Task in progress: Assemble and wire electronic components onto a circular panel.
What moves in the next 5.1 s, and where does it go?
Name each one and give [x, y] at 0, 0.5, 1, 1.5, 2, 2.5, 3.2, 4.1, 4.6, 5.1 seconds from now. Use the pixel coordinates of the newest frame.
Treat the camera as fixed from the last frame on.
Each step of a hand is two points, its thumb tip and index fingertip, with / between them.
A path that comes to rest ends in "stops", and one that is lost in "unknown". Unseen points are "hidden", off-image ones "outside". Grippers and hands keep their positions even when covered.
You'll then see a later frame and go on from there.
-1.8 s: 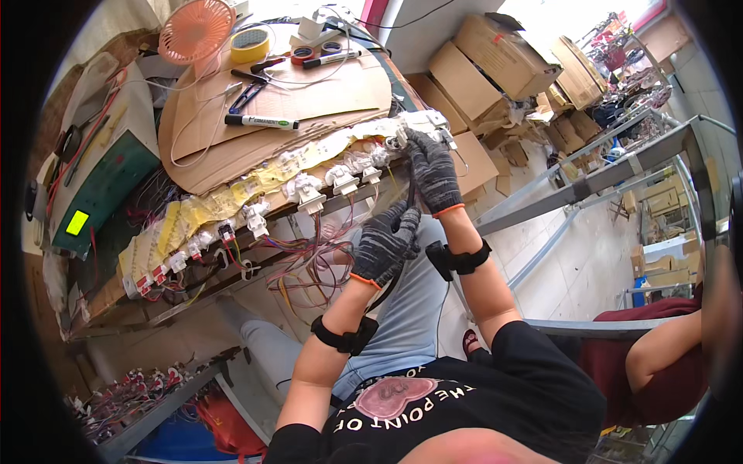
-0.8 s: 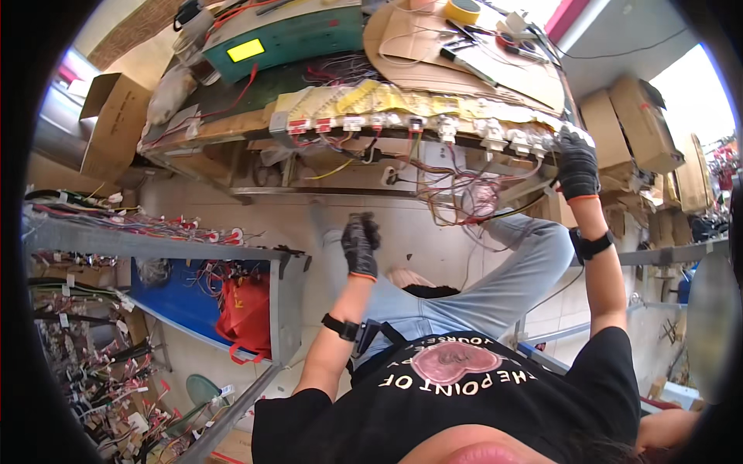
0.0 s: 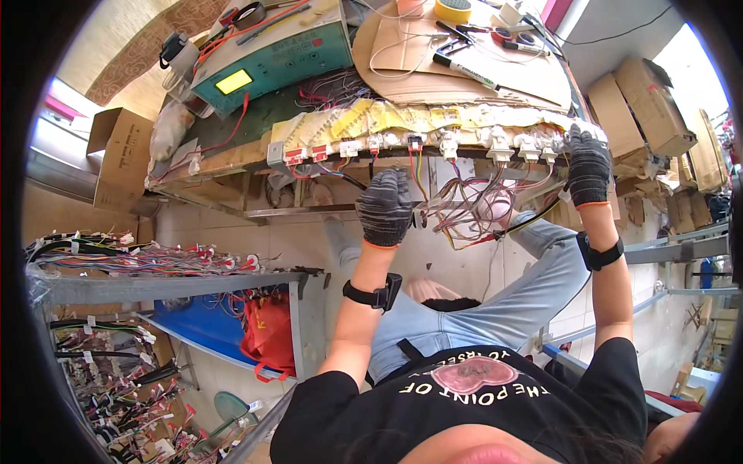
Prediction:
multicolored wire harness: [468, 209] [465, 196] [467, 196] [471, 201] [466, 202] [461, 206] [466, 207] [445, 199] [438, 197] [437, 199]
left hand: [401, 178]/[398, 175] [393, 163]/[386, 165] [366, 197]/[365, 199] [345, 192]/[345, 187] [348, 165]/[345, 161] [350, 159]/[352, 158] [356, 155]/[352, 155] [337, 168]/[340, 164] [332, 164]/[342, 168] [333, 163]/[335, 164]
right hand: [581, 144]/[578, 126] [563, 150]/[571, 125] [583, 151]/[578, 126] [585, 141]/[583, 121] [564, 183]/[565, 167] [557, 189]/[556, 175] [555, 188]/[554, 175] [361, 175]/[356, 172] [357, 162]/[358, 161] [362, 158]/[359, 157]

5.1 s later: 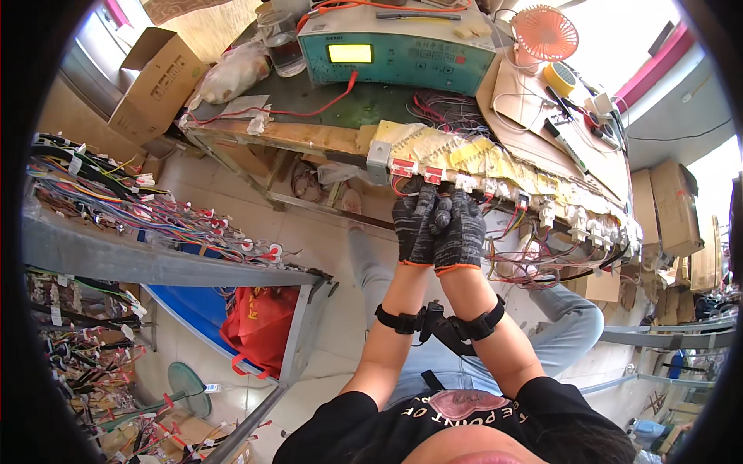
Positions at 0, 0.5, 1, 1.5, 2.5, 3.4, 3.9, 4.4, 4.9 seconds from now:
multicolored wire harness: [520, 255] [516, 254] [523, 255] [532, 260] [529, 262] [528, 257] [526, 258] [525, 259] [536, 258]
left hand: [429, 186]/[432, 189] [433, 185]/[440, 177] [430, 187]/[436, 182] [390, 201]/[391, 197] [380, 173]/[384, 174] [384, 175]/[388, 168] [411, 192]/[410, 191] [424, 186]/[422, 187] [398, 189]/[412, 182]
right hand: [456, 191]/[454, 190] [446, 201]/[451, 190] [446, 206]/[449, 190] [461, 216]/[455, 210] [483, 251]/[477, 249] [474, 243]/[466, 239] [483, 249]/[477, 246] [481, 247]/[476, 244] [510, 245]/[504, 238]

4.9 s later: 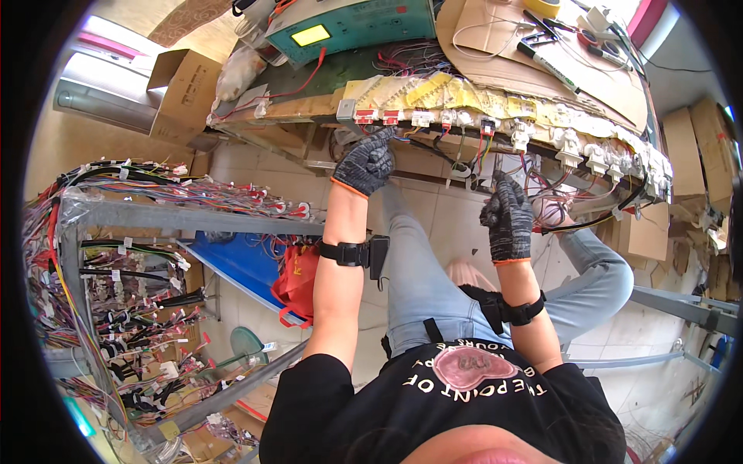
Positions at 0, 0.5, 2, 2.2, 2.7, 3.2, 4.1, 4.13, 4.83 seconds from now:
multicolored wire harness: [534, 195] [526, 196] [525, 188] [525, 192] [520, 188] [521, 189] [518, 191] [518, 192] [527, 193]
left hand: [382, 138]/[395, 129] [396, 131]/[405, 130] [390, 125]/[395, 127] [390, 125]/[395, 124] [407, 122]/[408, 128] [403, 128]/[407, 134] [403, 129]/[405, 134] [402, 129]/[403, 133] [486, 87]/[496, 70]
right hand: [499, 180]/[494, 173] [492, 180]/[486, 174] [502, 186]/[498, 181] [499, 185]/[494, 178] [491, 182]/[486, 175] [489, 182]/[484, 174] [484, 182]/[479, 175] [484, 182]/[479, 175] [464, 216]/[454, 211]

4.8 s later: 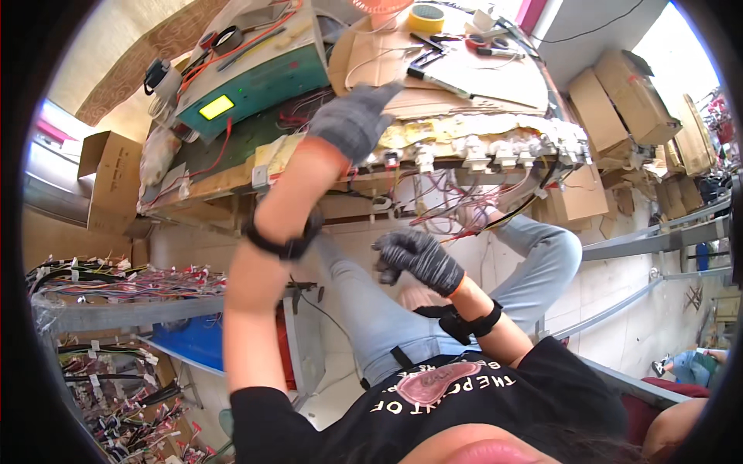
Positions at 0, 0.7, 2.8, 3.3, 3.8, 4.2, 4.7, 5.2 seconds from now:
multicolored wire harness: [447, 206] [447, 206] [452, 249] [499, 244] [465, 304] [500, 344] [501, 340] [555, 301]
black and white marker: [439, 84] [453, 128] [419, 94] stops
left hand: [385, 122]/[392, 103] [397, 229]/[394, 221] [339, 343]/[331, 337] [406, 278]/[401, 266] [453, 382]/[456, 369] [423, 370]/[427, 357] [396, 363]/[385, 357] [516, 362]/[536, 335]
right hand: [392, 248]/[383, 246] [412, 140]/[422, 139] [556, 121]/[566, 110] [654, 169]/[666, 136] [484, 245]/[485, 232] [575, 171]/[574, 172] [556, 156]/[566, 153] [581, 348]/[557, 312]

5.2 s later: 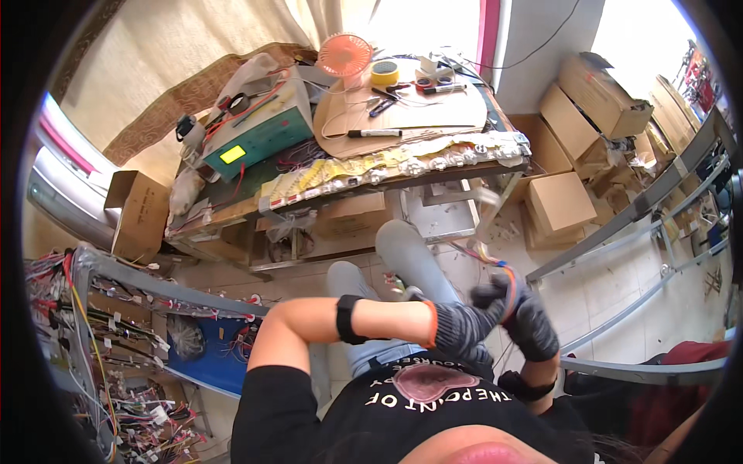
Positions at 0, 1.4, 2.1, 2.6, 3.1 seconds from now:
multicolored wire harness: hidden [101, 426] hidden [283, 293] [414, 247]
right hand: [525, 305]/[498, 279] [432, 265]/[424, 234] [402, 267]/[380, 212] [297, 292]/[288, 304] [430, 208]/[429, 207]

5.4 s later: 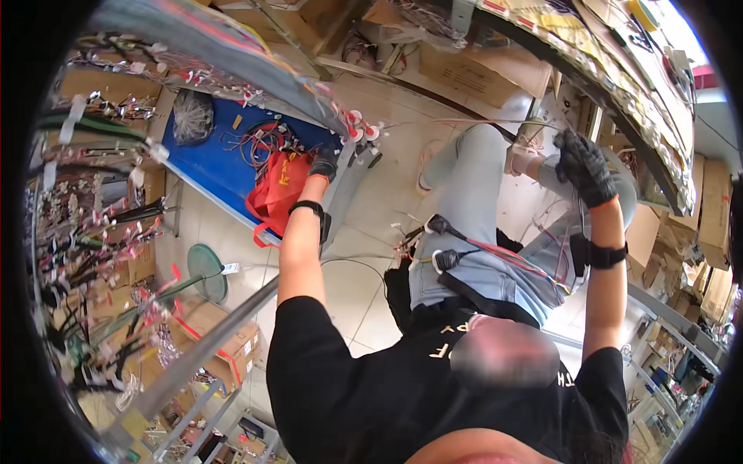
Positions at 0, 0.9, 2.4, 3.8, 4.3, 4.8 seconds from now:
multicolored wire harness: [528, 264] [527, 263] [549, 278] [561, 267] [463, 230] [461, 194]
left hand: [348, 148]/[348, 141] [343, 162]/[334, 157] outside [448, 178]/[444, 149] [447, 198]/[459, 166] [435, 176]/[432, 123]
right hand: [568, 142]/[563, 144] [576, 145]/[570, 139] [686, 346]/[688, 340] [467, 198]/[465, 186] [514, 111]/[496, 100] [487, 41]/[475, 38]

